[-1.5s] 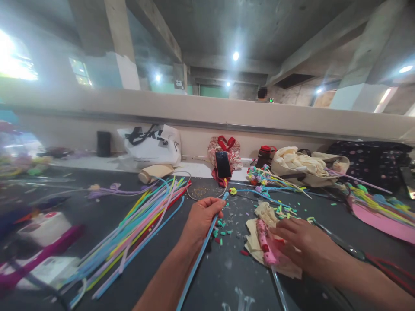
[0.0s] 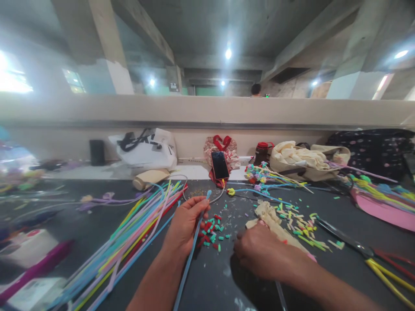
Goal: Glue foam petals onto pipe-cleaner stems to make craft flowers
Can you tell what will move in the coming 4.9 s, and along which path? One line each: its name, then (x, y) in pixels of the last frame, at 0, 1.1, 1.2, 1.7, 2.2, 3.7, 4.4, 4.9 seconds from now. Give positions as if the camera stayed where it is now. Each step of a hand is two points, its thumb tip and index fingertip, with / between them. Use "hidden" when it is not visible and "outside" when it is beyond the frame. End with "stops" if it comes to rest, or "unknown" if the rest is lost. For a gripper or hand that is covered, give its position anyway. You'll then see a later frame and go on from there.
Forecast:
light blue pipe-cleaner stem: (193, 251) (213, 252) (215, 253) (222, 243) (214, 255) stops
small red petal: hidden (247, 218) (245, 216) (240, 217) (237, 219) (236, 224) stops
left hand: (210, 202)/(207, 202) (233, 219)/(230, 218) (235, 220)/(232, 220) (237, 221)/(233, 221) (236, 217)/(231, 217) (234, 228)/(227, 221) (235, 231)/(227, 223) (236, 234)/(228, 223)
right hand: (249, 258)/(248, 259) (246, 215)/(248, 215) (245, 213)/(245, 215) (243, 215)/(244, 218) (239, 215)/(242, 221) (240, 228)/(238, 229) (239, 231)/(238, 231) (239, 233)/(237, 231)

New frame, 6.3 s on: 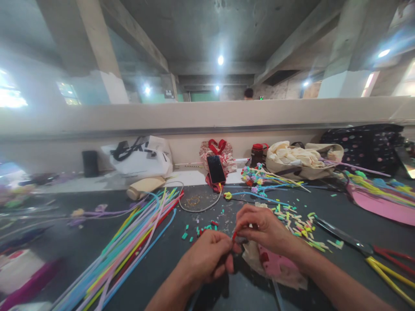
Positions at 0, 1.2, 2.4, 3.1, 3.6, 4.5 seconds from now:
light blue pipe-cleaner stem: (204, 283) (204, 282) (215, 259) (219, 262) (220, 262) hidden
left hand: (233, 243)/(244, 254) (234, 240)/(242, 252) (231, 238)/(237, 255) (233, 241)/(240, 264) (237, 240)/(241, 259) (235, 239)/(240, 240)
right hand: (238, 234)/(236, 237) (241, 232)/(235, 235) (242, 237)/(229, 231) (241, 245)/(231, 238) (242, 245)/(234, 242) (243, 238)/(234, 237)

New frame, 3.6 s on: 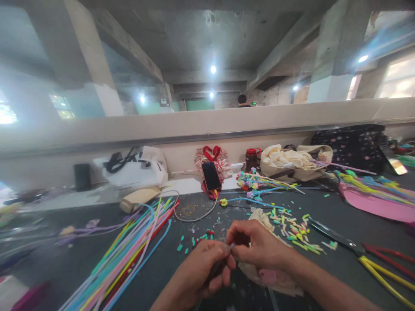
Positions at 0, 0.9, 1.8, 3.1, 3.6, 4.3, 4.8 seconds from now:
light blue pipe-cleaner stem: (213, 274) hidden (207, 265) (206, 257) (210, 259) stops
left hand: (231, 249)/(235, 269) (229, 248)/(235, 248) (221, 232)/(219, 237) (213, 225)/(213, 232) (220, 229)/(218, 235) (219, 226)/(215, 231) (220, 228)/(217, 231)
right hand: (236, 254)/(228, 251) (237, 246)/(229, 245) (235, 225)/(229, 228) (227, 237)/(222, 230) (225, 237)/(225, 237) (221, 243)/(211, 238) (222, 242)/(211, 238)

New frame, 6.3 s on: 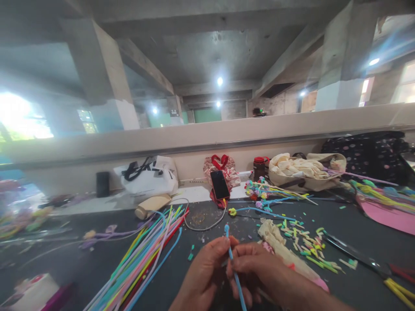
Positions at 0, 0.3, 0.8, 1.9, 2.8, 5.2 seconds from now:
light blue pipe-cleaner stem: (235, 272) (225, 267) (217, 283) (222, 289) (247, 298) (245, 276)
pink hot glue gun: (303, 277) (303, 277) (303, 277) (303, 277) (277, 277) hidden
small red petal: (224, 225) (211, 224) (216, 226) (226, 231) (254, 251) hidden
right hand: (232, 265)/(227, 276) (240, 242)/(231, 249) (244, 243)/(256, 262) (247, 246)/(237, 247) (292, 270)/(271, 249) unknown

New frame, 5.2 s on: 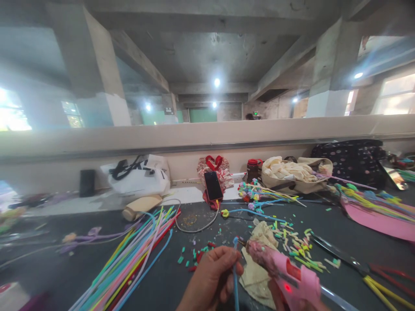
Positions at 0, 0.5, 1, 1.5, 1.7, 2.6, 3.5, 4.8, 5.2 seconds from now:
light blue pipe-cleaner stem: (235, 278) (234, 277) (203, 282) (188, 294) (181, 296) (176, 304) (179, 296) (189, 274) (192, 277)
pink hot glue gun: hidden hidden (287, 271) (259, 271) (257, 285) stops
left hand: (238, 250)/(238, 264) (237, 249)/(237, 265) (210, 234)/(212, 237) (202, 235)/(205, 240) (194, 237)/(198, 239) (187, 235)/(191, 239) (188, 235)/(195, 238) (193, 236)/(195, 249) (200, 239)/(200, 254)

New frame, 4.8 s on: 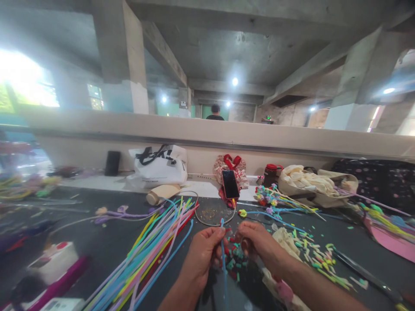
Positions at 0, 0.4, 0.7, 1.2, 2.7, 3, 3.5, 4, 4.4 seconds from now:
light blue pipe-cleaner stem: (224, 263) (228, 267) (228, 268) (234, 275) (243, 274) (240, 270) (242, 274) (241, 274) (234, 276)
small red petal: hidden (239, 235) hidden hidden (247, 245) (243, 238) (243, 237) (244, 240) (253, 236)
left hand: (227, 228)/(226, 241) (234, 233)/(232, 247) (233, 233)/(230, 248) (240, 237)/(236, 251) (247, 241)/(247, 258) (243, 238)/(242, 256) (245, 241)/(242, 253) (243, 241)/(244, 261) (247, 247)/(245, 258)
right hand: (237, 229)/(239, 240) (243, 243)/(239, 241) (247, 239)/(248, 245) (259, 236)/(256, 239) (249, 243)/(249, 252) (250, 233)/(244, 234) (246, 244)/(245, 249) (248, 242)/(248, 245) (257, 233)/(256, 237)

